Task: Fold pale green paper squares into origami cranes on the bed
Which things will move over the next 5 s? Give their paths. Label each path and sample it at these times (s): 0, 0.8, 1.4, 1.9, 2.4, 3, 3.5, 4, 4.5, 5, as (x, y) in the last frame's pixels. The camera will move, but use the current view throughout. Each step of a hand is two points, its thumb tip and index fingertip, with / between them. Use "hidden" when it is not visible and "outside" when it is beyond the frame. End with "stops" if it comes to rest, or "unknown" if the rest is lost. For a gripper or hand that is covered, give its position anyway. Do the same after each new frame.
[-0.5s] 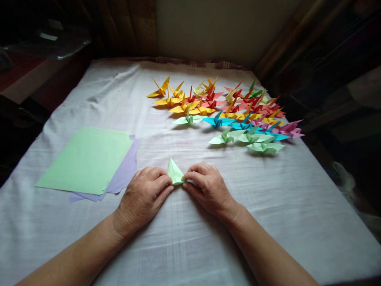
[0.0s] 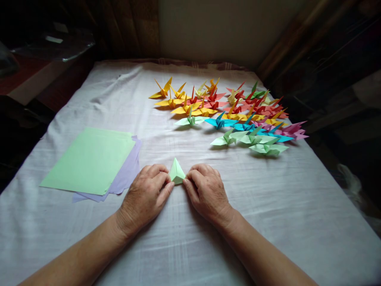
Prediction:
left hand: (172, 182)/(169, 187) (172, 180)/(168, 182) (171, 180)/(169, 183) (168, 181)/(170, 184) (170, 182)/(171, 184) (167, 181)/(170, 184) (166, 182)/(170, 183) (166, 182)/(176, 178) (165, 181)/(177, 176) (163, 181)/(177, 171)
right hand: (185, 179)/(186, 183) (185, 179)/(184, 180) (182, 180)/(183, 180) (189, 179)/(182, 182) (181, 181)/(183, 181) (187, 179)/(184, 181) (187, 180)/(184, 179) (183, 182)/(179, 177) (187, 183)/(183, 188) (188, 182)/(185, 187)

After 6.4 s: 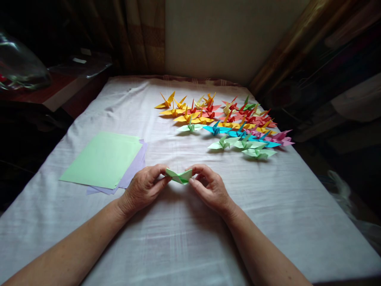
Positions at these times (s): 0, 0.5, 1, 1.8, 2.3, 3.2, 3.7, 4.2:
partly folded pale green origami paper: (179, 176) (177, 175) (175, 171) (174, 171) (172, 171) (180, 177) stops
left hand: (168, 178)/(169, 175) (169, 176)/(168, 174) (169, 174)/(167, 170) (169, 172)/(166, 167) (171, 177)/(167, 163) (169, 181)/(175, 173) (172, 184)/(176, 181) (175, 189)/(182, 181)
right hand: (191, 180)/(189, 175) (184, 191)/(179, 174) (187, 180)/(189, 181) (187, 181)/(182, 180) (187, 183)/(181, 180) (197, 182)/(187, 180) (191, 174)/(181, 168) (190, 171)/(183, 167)

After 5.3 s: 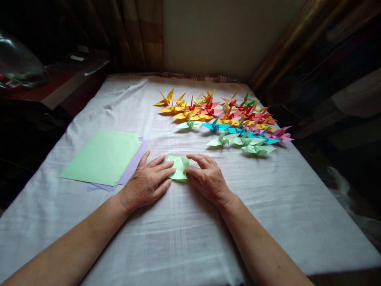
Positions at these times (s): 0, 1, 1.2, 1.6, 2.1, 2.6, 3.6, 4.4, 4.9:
left hand: (169, 180)/(176, 173) (175, 176)/(175, 172) (174, 176)/(176, 173) (172, 173)/(176, 171) (169, 164)/(171, 166) (174, 163)/(170, 159) (172, 157)/(169, 162) (171, 153)/(169, 161) (171, 152)/(170, 160)
right hand: (188, 170)/(185, 173) (186, 174)/(183, 176) (186, 174)/(182, 173) (187, 173)/(182, 164) (183, 172)/(182, 159) (182, 161)/(184, 166) (185, 164)/(184, 165) (183, 159)/(181, 161) (181, 161)/(175, 152)

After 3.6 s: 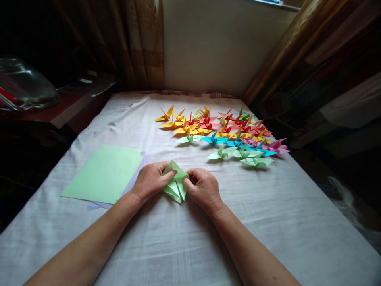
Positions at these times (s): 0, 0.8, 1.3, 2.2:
right hand: (186, 179)/(185, 179) (185, 174)/(183, 176) (183, 176)/(177, 167) (175, 181)/(172, 170)

